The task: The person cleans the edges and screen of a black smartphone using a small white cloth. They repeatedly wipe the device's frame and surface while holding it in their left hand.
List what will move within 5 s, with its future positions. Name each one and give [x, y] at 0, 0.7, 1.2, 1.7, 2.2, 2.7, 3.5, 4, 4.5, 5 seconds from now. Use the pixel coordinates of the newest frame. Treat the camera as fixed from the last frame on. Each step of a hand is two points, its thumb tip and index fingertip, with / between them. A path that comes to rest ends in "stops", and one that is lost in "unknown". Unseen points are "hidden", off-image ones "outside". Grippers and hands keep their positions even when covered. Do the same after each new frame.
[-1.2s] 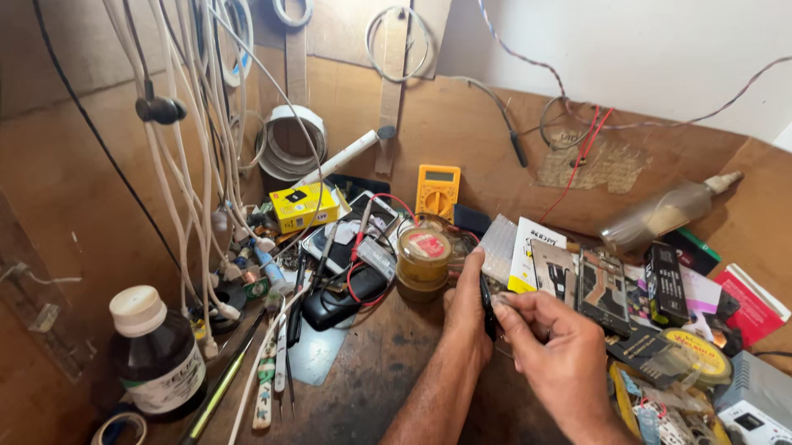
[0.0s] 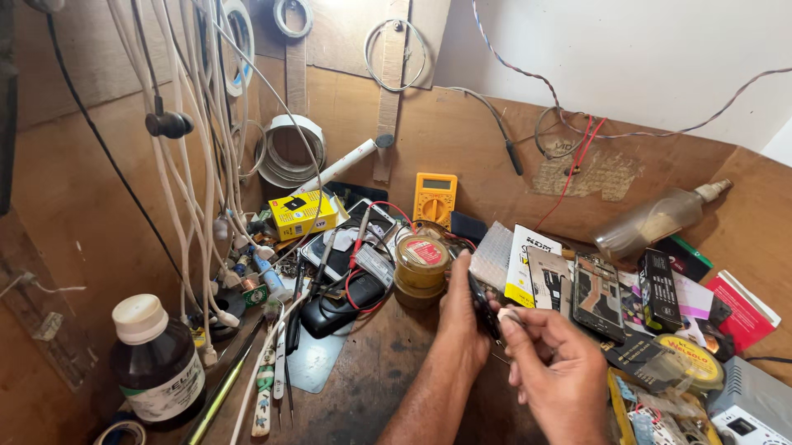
black smartphone: [484, 309] [480, 301] [480, 304] [476, 307] [471, 297] [498, 310] [500, 288] [515, 296] [502, 277] [499, 280]
small white cloth: [507, 316] [496, 302] [493, 306] hidden hidden hidden [571, 355] [586, 319] [556, 291] [554, 285]
left hand: [459, 250]/[483, 272] [463, 254]/[505, 262] [466, 254]/[508, 264] [466, 252]/[502, 265] [457, 259]/[498, 272] [473, 258]/[513, 292] [474, 252]/[505, 265] [531, 271]/[513, 272] [493, 243]/[489, 241] [486, 249]/[488, 251]
right hand: [507, 326]/[505, 316] [507, 317]/[507, 298] [500, 319]/[501, 300] [498, 326]/[493, 309] [495, 335]/[493, 314] [525, 334]/[524, 319] [570, 321]/[561, 338] [564, 308]/[569, 307] [558, 297]/[557, 282] [553, 294]/[556, 286]

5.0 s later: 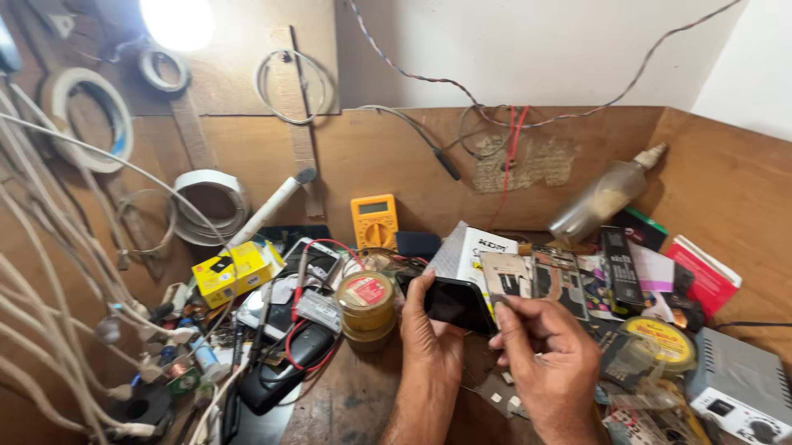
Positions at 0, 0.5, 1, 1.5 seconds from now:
left hand: [427, 274]/[433, 272] [426, 275]/[432, 277] [435, 282]/[411, 275] [438, 286]/[401, 290]

